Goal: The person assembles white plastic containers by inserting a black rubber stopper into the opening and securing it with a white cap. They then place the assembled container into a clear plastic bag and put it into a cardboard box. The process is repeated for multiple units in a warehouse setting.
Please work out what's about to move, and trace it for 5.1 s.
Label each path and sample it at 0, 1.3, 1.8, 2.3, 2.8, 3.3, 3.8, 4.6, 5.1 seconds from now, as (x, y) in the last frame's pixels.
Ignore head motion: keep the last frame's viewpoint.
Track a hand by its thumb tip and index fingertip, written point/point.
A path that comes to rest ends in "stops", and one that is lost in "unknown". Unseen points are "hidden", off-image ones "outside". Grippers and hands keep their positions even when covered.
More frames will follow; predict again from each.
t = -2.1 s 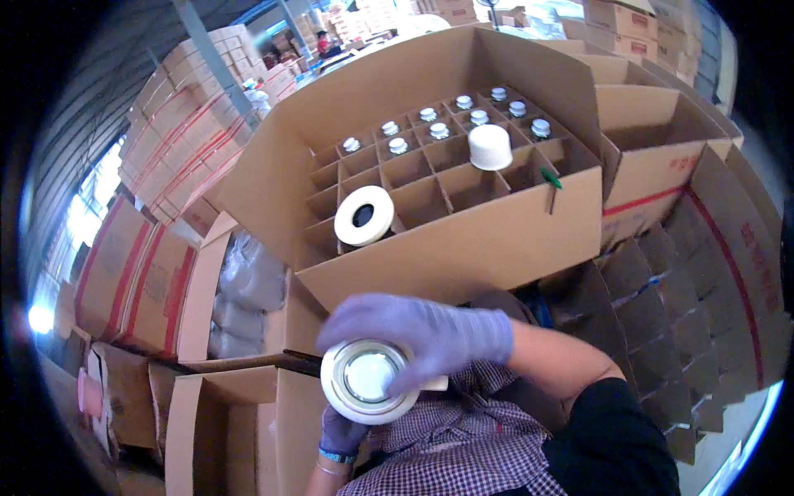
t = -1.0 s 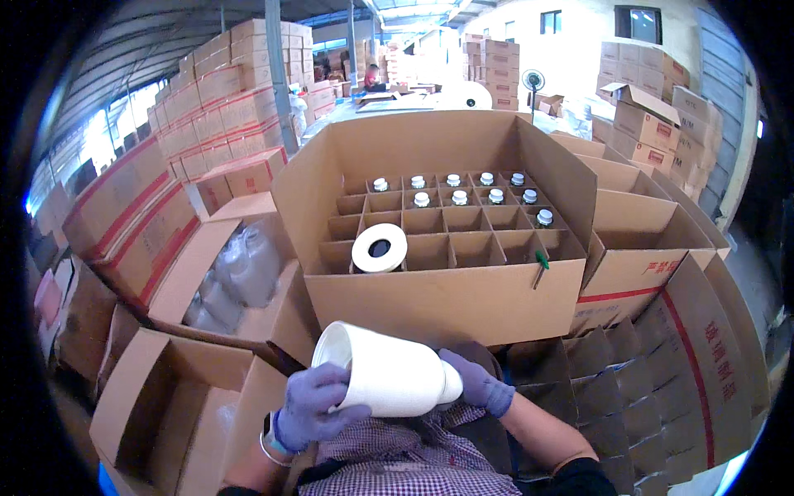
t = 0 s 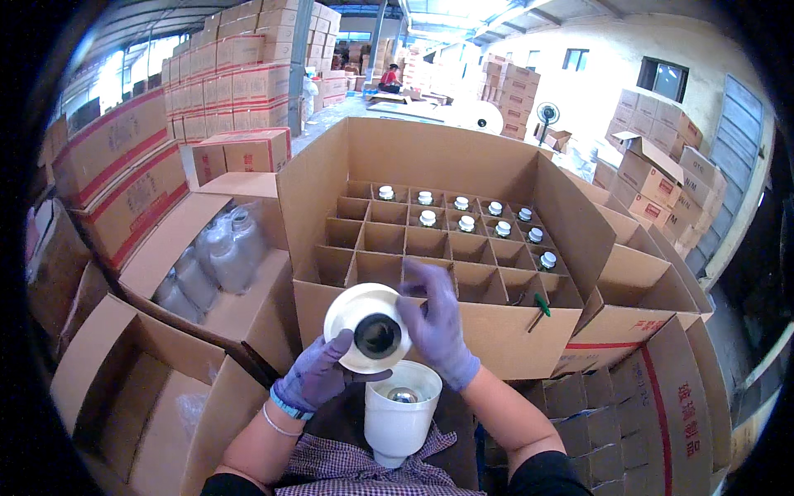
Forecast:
white plastic thermos jug: (401, 413) (405, 419) (400, 416) (395, 409) (396, 432) (392, 431) (410, 440) (409, 424) (401, 454)
white cup-shaped cap: (390, 458) (396, 460) (391, 459) (388, 467) (388, 472) (388, 478) (383, 474) (386, 470) hidden
white round base with black center: (370, 329) (415, 347) (418, 351) (402, 355) (395, 382) (398, 391) (419, 399) (425, 391) (421, 448)
green-handled pronged tool: (541, 306) (541, 306) (541, 306) (541, 306) (541, 306) (541, 306) (541, 306) (543, 309) (473, 466)
left hand: (345, 329)/(372, 316) (411, 400)/(440, 364) (411, 403)/(418, 365) (387, 364)/(399, 360) (420, 414)/(417, 386) (401, 384)/(408, 361) (406, 461)/(389, 403) (392, 435)/(394, 390) (374, 446)/(410, 420)
right hand: (391, 303)/(403, 274) (402, 354)/(395, 322) (427, 344)/(421, 320) (422, 368)/(412, 361) (421, 371)/(401, 377) (418, 426)/(396, 401) (395, 427)/(397, 379) (545, 289)/(550, 286) (478, 451)/(473, 436)

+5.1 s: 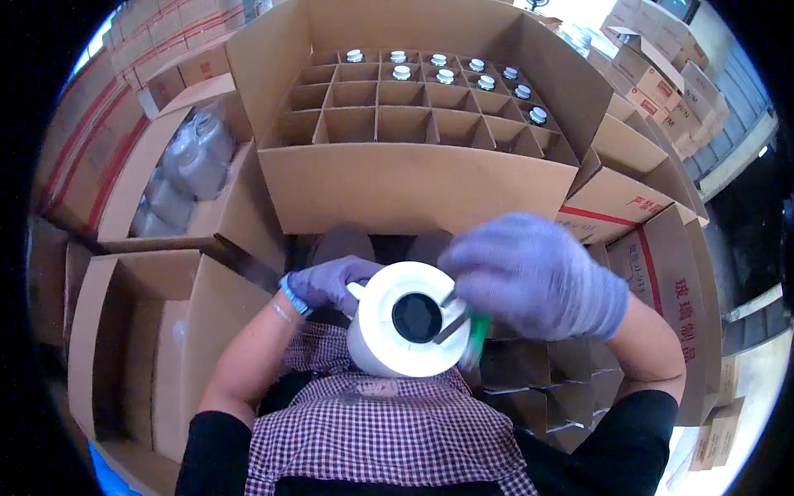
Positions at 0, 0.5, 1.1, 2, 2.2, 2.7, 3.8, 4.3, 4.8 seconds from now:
white plastic thermos jug: (395, 329) (401, 348) (399, 343) (424, 293) (412, 305) (424, 313) (392, 294) stops
white round base with black center: (414, 319) (425, 346) (429, 336) (443, 266) (427, 288) (449, 295) (387, 226) stops
green-handled pronged tool: (473, 330) (431, 303) (454, 290) (480, 247) (481, 218) (458, 279) (546, 156) stops
clear plastic bag: (180, 335) (180, 335) (180, 335) (180, 335) (180, 335) (180, 335) (197, 318) (236, 216) (260, 206)
left hand: (361, 318)/(399, 284) (377, 322)/(424, 302) (378, 319)/(423, 297) (409, 338)/(378, 278) (385, 337)/(376, 275) (409, 341)/(396, 281) (172, 309)/(175, 322) (302, 251)/(302, 192) (351, 324)/(354, 287)
right hand: (477, 310)/(470, 288) (477, 346)/(464, 340) (472, 320)/(453, 311) (453, 234)/(468, 247) (467, 236)/(476, 220) (457, 293)/(464, 276) (539, 131)/(542, 110) (335, 225)/(335, 197) (365, 219)/(357, 197)

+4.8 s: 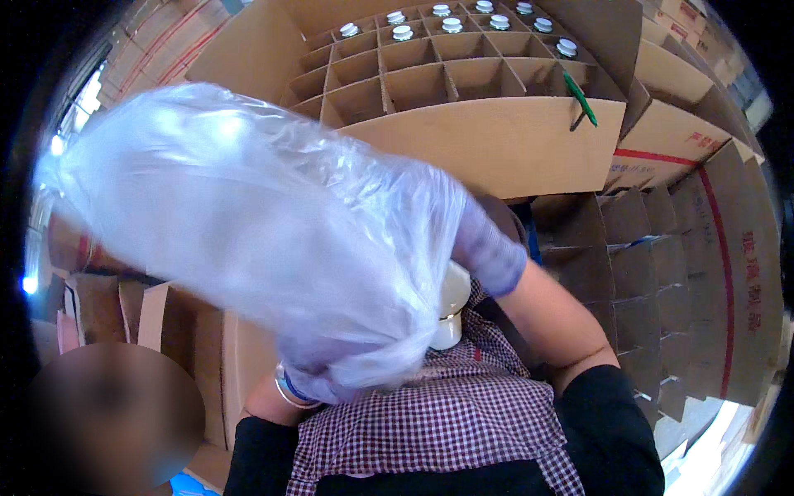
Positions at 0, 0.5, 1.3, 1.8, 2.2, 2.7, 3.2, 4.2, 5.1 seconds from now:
white plastic thermos jug: (452, 293) (452, 293) (577, 211) (649, 216) hidden hidden hidden hidden hidden
white round base with black center: (415, 204) (415, 204) (616, 321) hidden hidden hidden hidden hidden hidden
clear plastic bag: (261, 223) (379, 165) (609, 195) (651, 211) hidden hidden hidden hidden hidden
empty open cardboard box: (211, 360) (211, 360) (211, 360) (211, 360) (223, 382) (215, 395) (169, 420) hidden (143, 76)
cardboard box of bagged jugs: (218, 198) (218, 198) (218, 198) (218, 198) (218, 198) (218, 198) (218, 198) (218, 198) (201, 233)
left hand: (370, 335)/(366, 295) (356, 223)/(358, 239) (559, 324)/(559, 308) (355, 280)/(355, 269) (261, 373)/(230, 358) (324, 448)/(322, 439) (275, 429)/(274, 414) (213, 77)/(199, 79) (184, 309)/(173, 304)
right hand: (381, 205)/(370, 182) (463, 224)/(463, 215) (551, 298)/(630, 284) (660, 220)/(673, 232) (619, 149)/(629, 138) (275, 366)/(249, 352) (211, 482)/(172, 466) (278, 112)/(259, 21) (360, 243)/(341, 197)

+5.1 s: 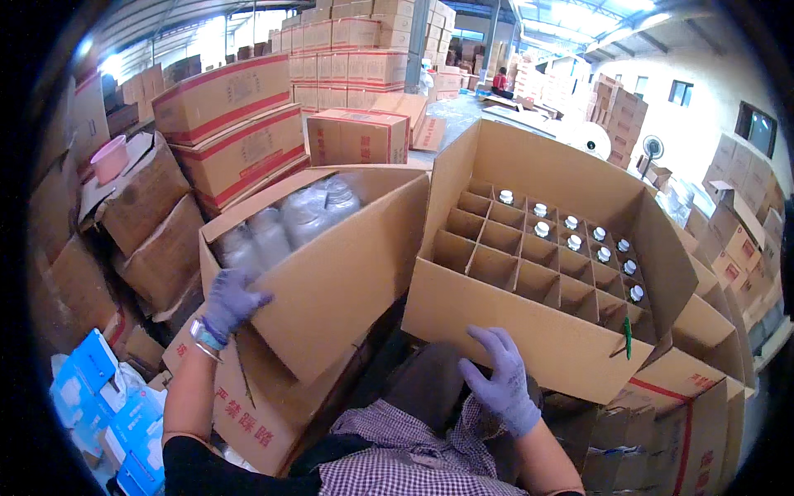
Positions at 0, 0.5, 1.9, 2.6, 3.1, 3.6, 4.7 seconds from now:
cardboard box of bagged jugs: (316, 254) (236, 319) (225, 349) (255, 366) (264, 352) (261, 350) (256, 363)
clear plastic bag: hidden hidden hidden (272, 363) (272, 363) (272, 363) (239, 434)
left hand: (267, 294)/(256, 280) (100, 335)/(95, 317) (219, 387)/(200, 364) (292, 454)/(288, 434) (291, 463)/(280, 445) (280, 453)/(276, 440) (216, 440)/(208, 419)
right hand: (465, 365)/(475, 331) (448, 306)/(470, 262) (288, 450)/(277, 430) (326, 351)/(330, 329) (373, 242)/(393, 228) (309, 305)/(314, 293) (283, 387)/(271, 360)

